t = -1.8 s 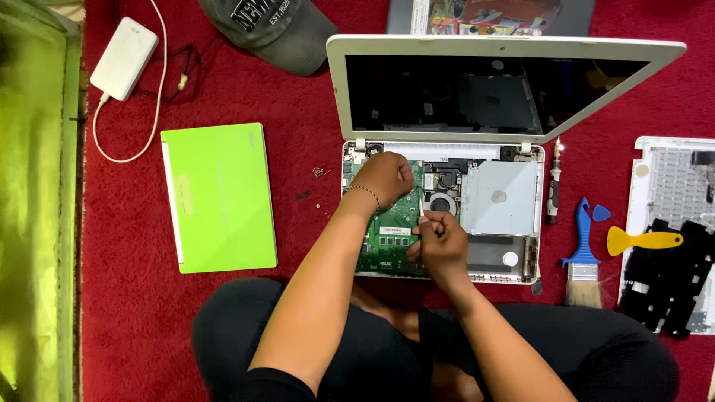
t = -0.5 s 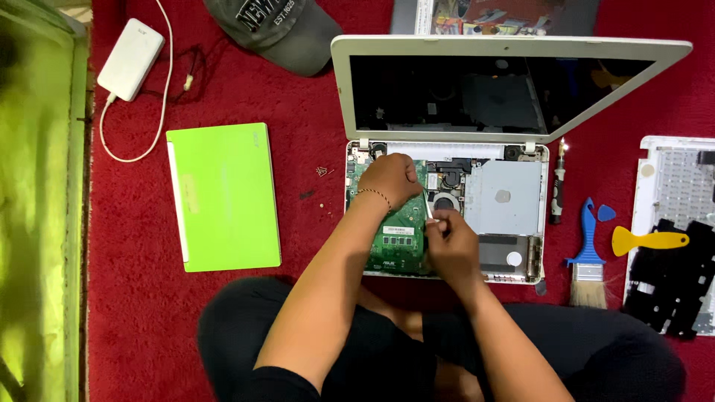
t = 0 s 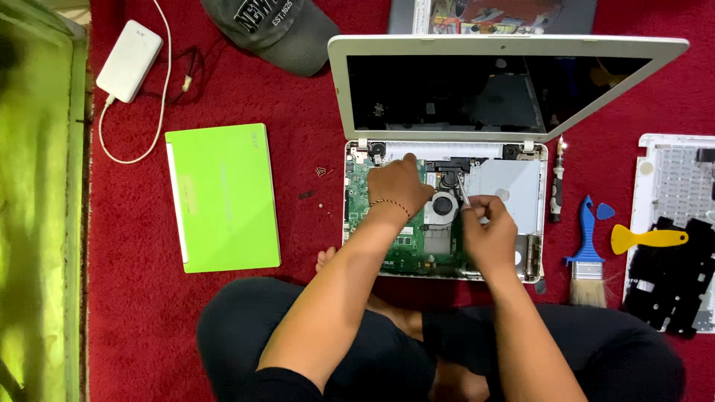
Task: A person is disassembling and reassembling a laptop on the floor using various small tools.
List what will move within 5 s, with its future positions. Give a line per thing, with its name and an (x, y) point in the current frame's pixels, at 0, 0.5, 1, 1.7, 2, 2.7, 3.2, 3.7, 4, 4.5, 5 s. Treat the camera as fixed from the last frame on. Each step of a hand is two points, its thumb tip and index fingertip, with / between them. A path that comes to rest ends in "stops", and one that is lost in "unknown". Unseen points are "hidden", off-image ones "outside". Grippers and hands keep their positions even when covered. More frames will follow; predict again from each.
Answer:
metal tweezers: (463, 194) (496, 191) (552, 184) hidden hidden hidden hidden hidden hidden hidden hidden
left hand: (430, 188)/(412, 176) (414, 185)/(405, 177) (421, 189)/(411, 176) (419, 190)/(409, 186) (388, 237)/(385, 201) (369, 173)/(371, 155) (366, 170)/(370, 160) (366, 170)/(371, 167) (366, 169)/(371, 167) (368, 171)/(372, 167) (373, 170)/(375, 170)
right hand: (470, 209)/(471, 202) (502, 208)/(501, 203) (550, 198)/(558, 196) (547, 196)/(555, 190) (532, 205)/(534, 195) (393, 176)/(389, 157) (386, 168)/(385, 163) (386, 169)/(388, 161) (384, 169)/(388, 163) (387, 176)/(386, 170) (382, 171)/(379, 168)

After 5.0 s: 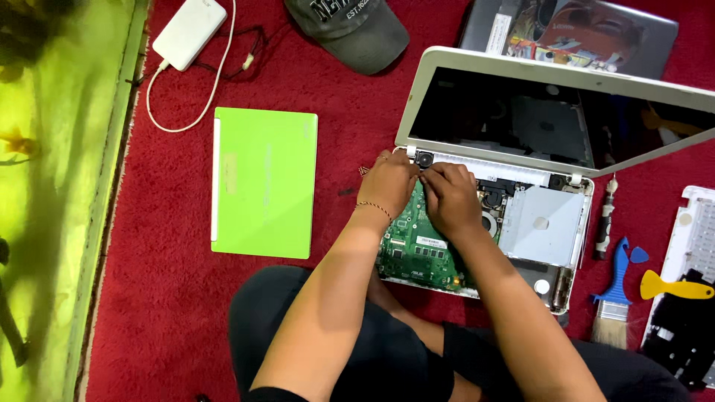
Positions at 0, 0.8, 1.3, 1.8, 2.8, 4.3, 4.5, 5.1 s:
black plastic insulating sheet: (684, 332) (684, 332) (684, 332) (684, 332) (684, 332) outside (644, 276) (437, 209)
left hand: (414, 177)/(416, 177) (381, 181)/(383, 178) (389, 189)/(389, 174) (378, 240)/(376, 211) (474, 247)/(479, 217) outside (615, 314)/(613, 256) (396, 217)/(396, 189)
right hand: (425, 180)/(423, 176) (415, 210)/(419, 184) (429, 251)/(448, 210) (557, 253)/(584, 237) (637, 285)/(654, 268) outside (663, 319)/outside (474, 247)/(491, 205)

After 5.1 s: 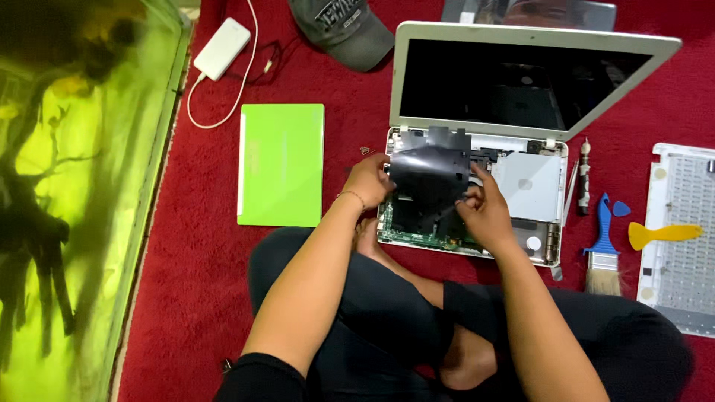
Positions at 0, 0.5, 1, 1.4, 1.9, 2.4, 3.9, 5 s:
black plastic insulating sheet: (429, 179) (420, 189) (420, 191) (422, 189) (425, 188) stops
white keyboard panel: (687, 237) (687, 237) (687, 237) (687, 237) (687, 237) (687, 237) (672, 245) outside
left hand: (395, 189)/(394, 165) (383, 194)/(380, 176) (380, 197)/(375, 181) (384, 188)/(392, 175) (395, 194)/(394, 167) (416, 199)/(413, 164) (641, 213)/(662, 186) (644, 171)/(631, 160)
right hand: (462, 204)/(474, 167) (447, 215)/(455, 178) (445, 218)/(452, 177) (426, 211)/(436, 183) (428, 210)/(438, 182) (479, 217)/(491, 187) (699, 327)/outside outside

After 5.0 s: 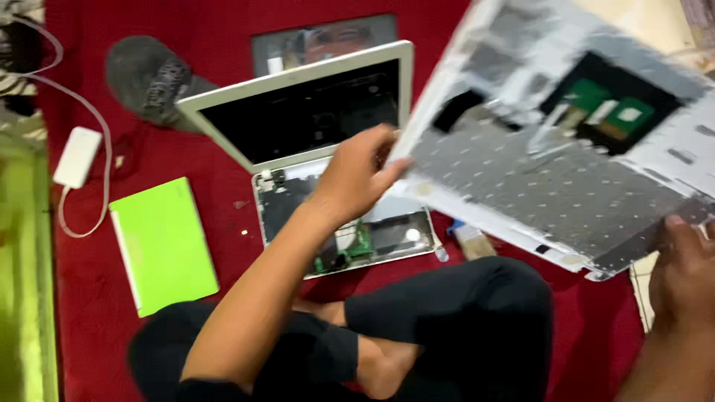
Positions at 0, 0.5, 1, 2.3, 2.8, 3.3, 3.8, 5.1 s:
white keyboard panel: (564, 140) (338, 185) (337, 205) (340, 214) (346, 215) (344, 212) (344, 214) (343, 207)
left hand: (407, 163)/(396, 157) (231, 240)/(230, 221) (249, 218)/(247, 211) (256, 219)/(255, 203) (262, 221)/(261, 204) (266, 222)/(260, 203) (251, 222)/(251, 201) (293, 195)/(275, 174)
right hand: (680, 218)/(674, 219) (426, 183)/(437, 160) (456, 200)/(435, 168) (417, 224)/(417, 205) (417, 225)/(422, 200) (414, 227)/(420, 197) (429, 197)/(437, 206) (326, 183)/(344, 153)

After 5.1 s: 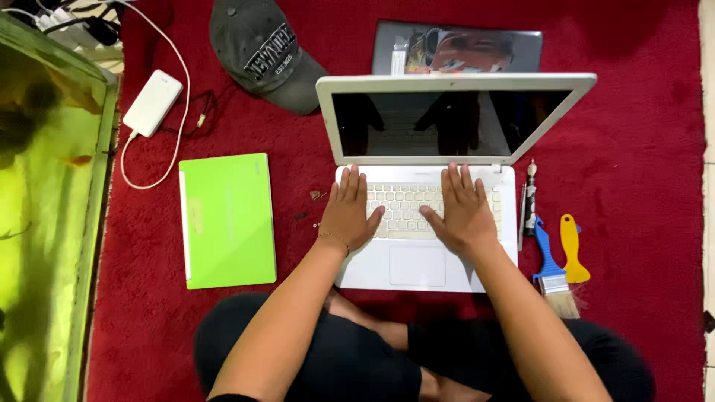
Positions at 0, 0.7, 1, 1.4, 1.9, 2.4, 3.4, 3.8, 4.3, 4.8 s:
white laptop: (425, 173) (425, 173) (425, 173) (425, 173) (428, 181) (431, 247) (424, 278) (430, 283) (441, 278) (440, 231)
white keyboard panel: (422, 228) (422, 228) (422, 228) (422, 228) (426, 232) (437, 288) (434, 309) (438, 314) (447, 310) hidden
left hand: (382, 208)/(363, 179) (395, 210)/(395, 180) (396, 213)/(395, 185) (388, 273)/(394, 267) (366, 270)/(367, 273) (358, 326)/(363, 316) (392, 328)/(378, 310) (419, 341)/(408, 324) (339, 289)/(327, 318) (355, 208)/(312, 175)
right hand: (423, 205)/(445, 176) (468, 196)/(482, 184) (480, 194)/(501, 177) (436, 296)/(435, 279) (451, 291)/(456, 289) (480, 339)/(482, 328) (453, 335)/(463, 319) (440, 339)/(448, 333) (606, 319)/(580, 337) (542, 219)/(582, 200)

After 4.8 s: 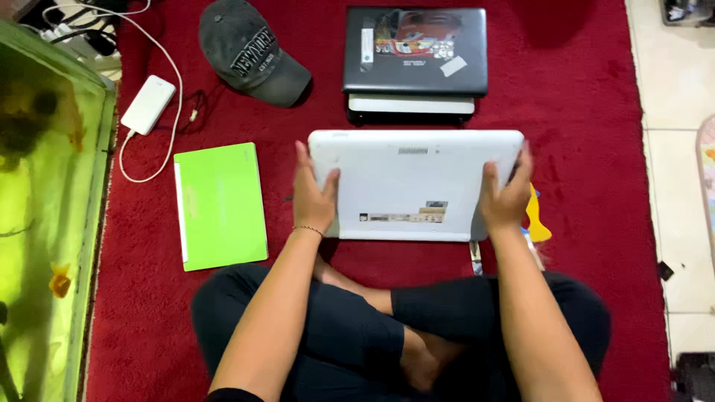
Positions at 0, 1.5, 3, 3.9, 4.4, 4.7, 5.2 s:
white laptop: (411, 186) (401, 184) (400, 192) stops
black and silver screwdriver: (495, 168) (495, 168) (495, 168) (494, 170) (473, 158) (403, 187) (410, 192)
left hand: (335, 168)/(296, 142) (360, 180)/(344, 162) (344, 201)/(312, 169) (318, 193)/(307, 178) (281, 181)/(281, 178) (283, 194)/(288, 193) (287, 201)/(287, 199)
right hand: (491, 161)/(526, 146) (394, 170)/(393, 132) (423, 218)/(420, 229) (492, 186)/(497, 181) (478, 173)/(479, 160) (409, 190)/(411, 186) (416, 192)/(419, 190)

